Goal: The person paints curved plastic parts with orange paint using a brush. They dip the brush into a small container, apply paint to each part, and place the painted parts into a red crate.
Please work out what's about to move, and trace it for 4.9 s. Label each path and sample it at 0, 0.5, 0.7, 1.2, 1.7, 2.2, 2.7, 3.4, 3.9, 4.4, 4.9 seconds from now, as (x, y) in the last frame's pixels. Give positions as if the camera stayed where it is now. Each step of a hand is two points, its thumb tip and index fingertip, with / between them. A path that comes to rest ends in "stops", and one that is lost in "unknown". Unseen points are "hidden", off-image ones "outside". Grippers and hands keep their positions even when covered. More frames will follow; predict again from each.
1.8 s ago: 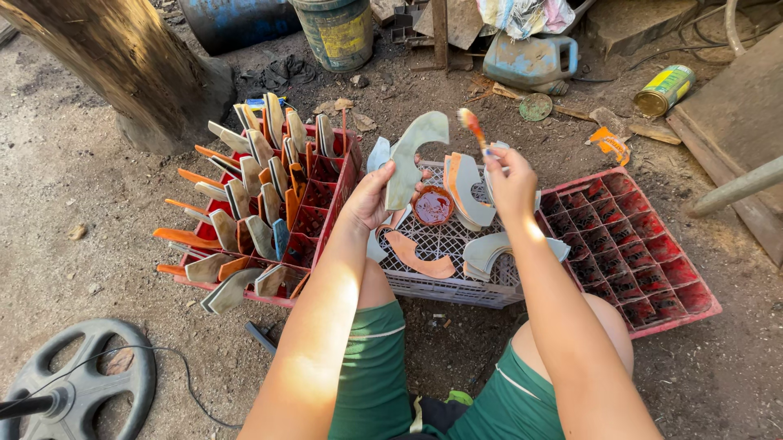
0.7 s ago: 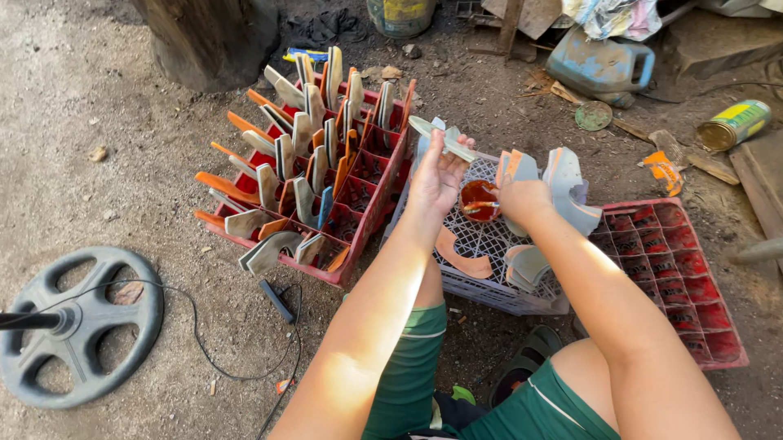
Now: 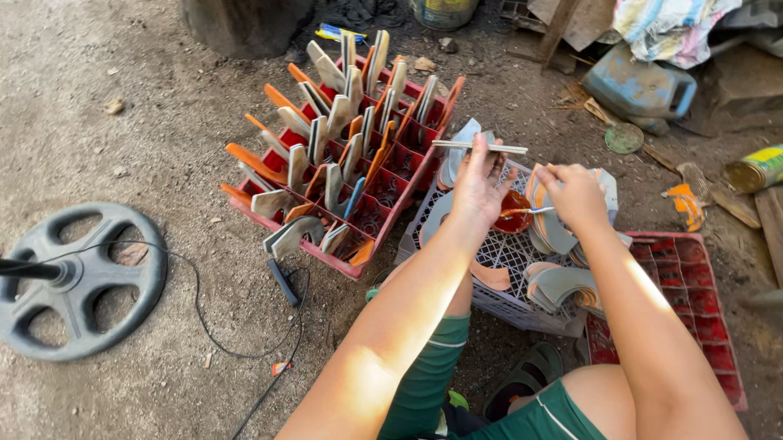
gray curved plastic part: (480, 147) (438, 127) (430, 124) (424, 123) (414, 113) (412, 112) (413, 116) (416, 114) (416, 125) stops
blue and white paint-stained toothbrush: (533, 210) (489, 176) stops
left hand: (477, 137)/(485, 145) (440, 118)/(453, 121) (429, 116)/(448, 112) (421, 118)/(444, 111) (419, 134)/(441, 134) (438, 150)/(444, 151) (433, 149)/(433, 147) (433, 150)/(432, 148) (433, 148)/(432, 146) (468, 144)/(464, 131) (477, 288)/(491, 289)
right hand: (538, 174)/(545, 168) (478, 113)/(481, 110) (470, 102)/(473, 104) (455, 97)/(458, 97) (421, 96)/(426, 94) (414, 98)/(426, 100) (422, 101)/(430, 104) (424, 95)/(442, 85) (430, 113)/(448, 93) (511, 122)/(515, 106) (553, 219)/(551, 215)

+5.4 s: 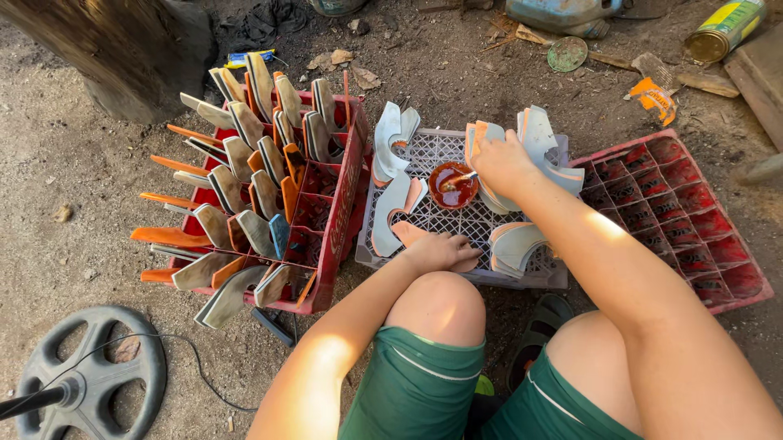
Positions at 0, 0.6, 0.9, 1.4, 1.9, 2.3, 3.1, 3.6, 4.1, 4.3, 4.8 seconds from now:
blue and white paint-stained toothbrush: (466, 177) (509, 199) (500, 208) (516, 164) (509, 205) (514, 161) (494, 183) (506, 206) (505, 191) (496, 178) (463, 181)
orange curved plastic part: (431, 246) (433, 208) (432, 170) (402, 150) (411, 164) (410, 162) (398, 154) (405, 156) (406, 152) (417, 152) (437, 147)
left hand: (460, 266)/(482, 251) (413, 166)/(400, 151) (400, 147)/(389, 126) (399, 164)/(397, 149) (409, 179)/(408, 155) (405, 162)/(410, 151) (385, 152)/(393, 149) (391, 151)/(404, 150) (390, 150)/(399, 146) (401, 145)/(405, 144) (412, 145)/(415, 145)
right hand: (490, 169)/(485, 168) (524, 185)/(519, 174) (505, 194)/(499, 189) (531, 168)/(520, 155) (516, 190)/(513, 187) (520, 169)/(520, 155) (508, 182)/(504, 167) (522, 190)/(514, 187) (513, 176)/(516, 148) (503, 180)/(499, 161) (479, 178)/(474, 163)

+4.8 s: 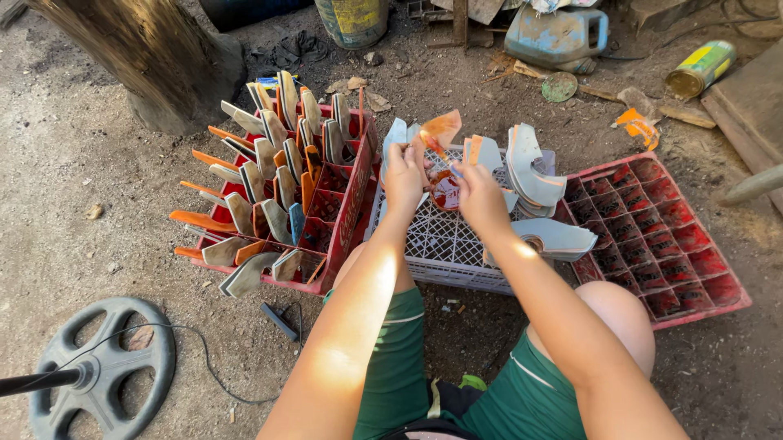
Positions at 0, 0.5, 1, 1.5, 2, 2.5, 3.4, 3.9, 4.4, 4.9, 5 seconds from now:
blue and white paint-stained toothbrush: (449, 163) (452, 161) (478, 163) (476, 171) (457, 154) (484, 154) (507, 160) (488, 167) (489, 168) (503, 154) (488, 166)
orange curved plastic part: (429, 137) (425, 134) (432, 135) (422, 137) (419, 135) (418, 131) (453, 150) (464, 155) (463, 157) (465, 151) (460, 150)
left hand: (413, 147)/(416, 147) (406, 145)/(409, 146) (406, 147)/(412, 149) (394, 149)/(407, 149) (397, 150)/(408, 149) (394, 148)/(406, 145) (422, 186)/(437, 167) (432, 192)/(445, 172) (431, 193)/(445, 171) (433, 190)/(446, 171) (429, 186)/(443, 168)
right hand: (471, 176)/(466, 162) (474, 175)/(469, 161) (487, 171)/(478, 155) (488, 178)/(480, 173) (472, 170)/(467, 155) (489, 169)/(490, 153) (504, 169)/(507, 162) (503, 173)/(506, 166) (497, 172)/(498, 166) (505, 168)/(508, 160) (504, 170)/(508, 161)

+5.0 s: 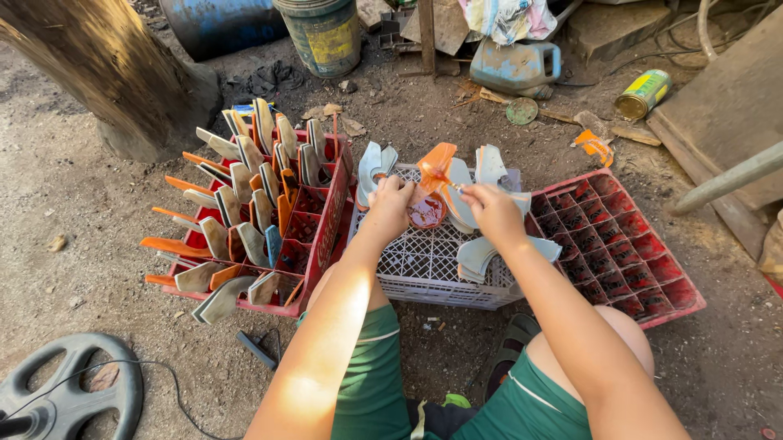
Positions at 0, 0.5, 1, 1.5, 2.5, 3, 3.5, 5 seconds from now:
blue and white paint-stained toothbrush: (458, 187) (469, 175) (460, 183) (436, 202) (451, 174) (485, 165) (487, 162) (449, 177)
orange curved plastic part: (431, 172) (426, 170) (415, 165) (417, 165) (412, 164) (412, 158) stops
left hand: (403, 207)/(416, 190) (395, 209)/(408, 189) (410, 208)/(401, 173) (409, 194)/(368, 151) (394, 179)/(407, 176) (393, 179)/(405, 176) (388, 177)/(403, 174) (394, 176)/(406, 170)
right hand: (472, 190)/(475, 182) (476, 186)/(475, 181) (476, 187)/(466, 191) (449, 210)/(450, 202) (458, 188)/(458, 181) (485, 177)/(490, 172) (486, 171)/(491, 166) (455, 189)/(460, 183)

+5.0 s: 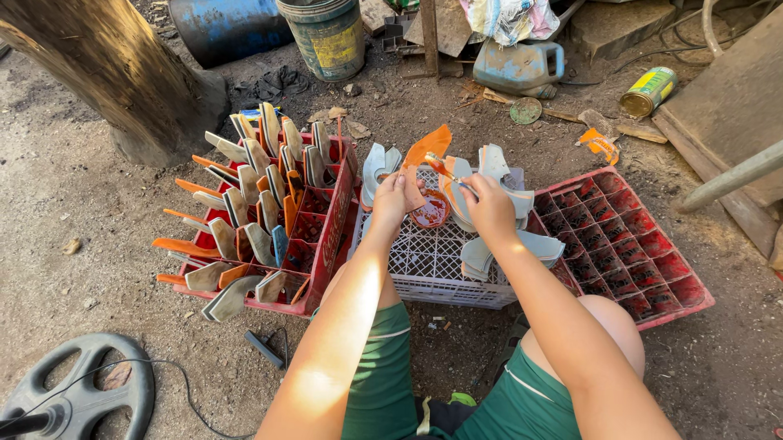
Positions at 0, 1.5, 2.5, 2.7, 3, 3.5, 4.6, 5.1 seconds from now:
blue and white paint-stained toothbrush: (454, 177) (470, 164) (494, 154) (497, 154) (492, 152) (469, 188) (461, 196) (495, 172)
orange curved plastic part: (416, 159) (413, 147) (466, 197) (470, 206) (471, 207) (436, 180) (443, 190) (436, 184)
left hand: (400, 177)/(412, 171) (404, 176)/(419, 170) (426, 206)/(458, 170) (437, 227)/(455, 185) (434, 226)/(449, 201) (412, 213)/(413, 199) (407, 211)/(414, 202) (404, 207)/(412, 196)
right hand: (460, 190)/(466, 183) (462, 175)/(472, 172) (481, 187)/(492, 163) (482, 185)/(486, 163) (479, 182)/(483, 163) (478, 196)/(475, 196) (471, 197)/(475, 196) (494, 182)/(504, 180)

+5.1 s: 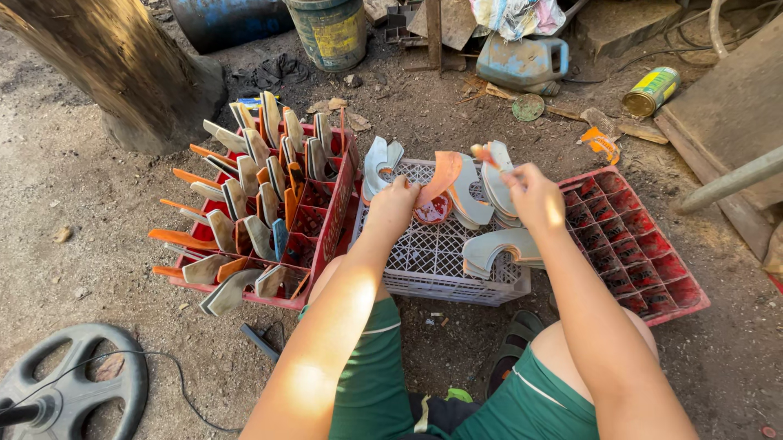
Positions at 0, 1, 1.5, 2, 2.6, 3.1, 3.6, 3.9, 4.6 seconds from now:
blue and white paint-stained toothbrush: (500, 169) (484, 184) (499, 172) (484, 163) (451, 197) (455, 172) (467, 164) (465, 165) (462, 160)
orange curved plastic part: (440, 178) (443, 180) (450, 190) (412, 167) (395, 158) (418, 163) (424, 165) (426, 165) (417, 157)
left hand: (406, 202)/(415, 190) (407, 204)/(419, 190) (407, 203)/(422, 191) (407, 174)/(418, 175) (380, 160)/(403, 163) (402, 166)/(425, 168) (408, 176)/(430, 180) (410, 176)/(433, 175) (401, 168)/(425, 166)
right hand: (499, 178)/(510, 177) (496, 189)/(494, 186) (498, 181)/(508, 184) (490, 171)/(493, 174) (448, 198)/(462, 191) (464, 178)/(467, 182) (463, 175)/(466, 180) (464, 176)/(463, 176) (472, 170)/(467, 175)

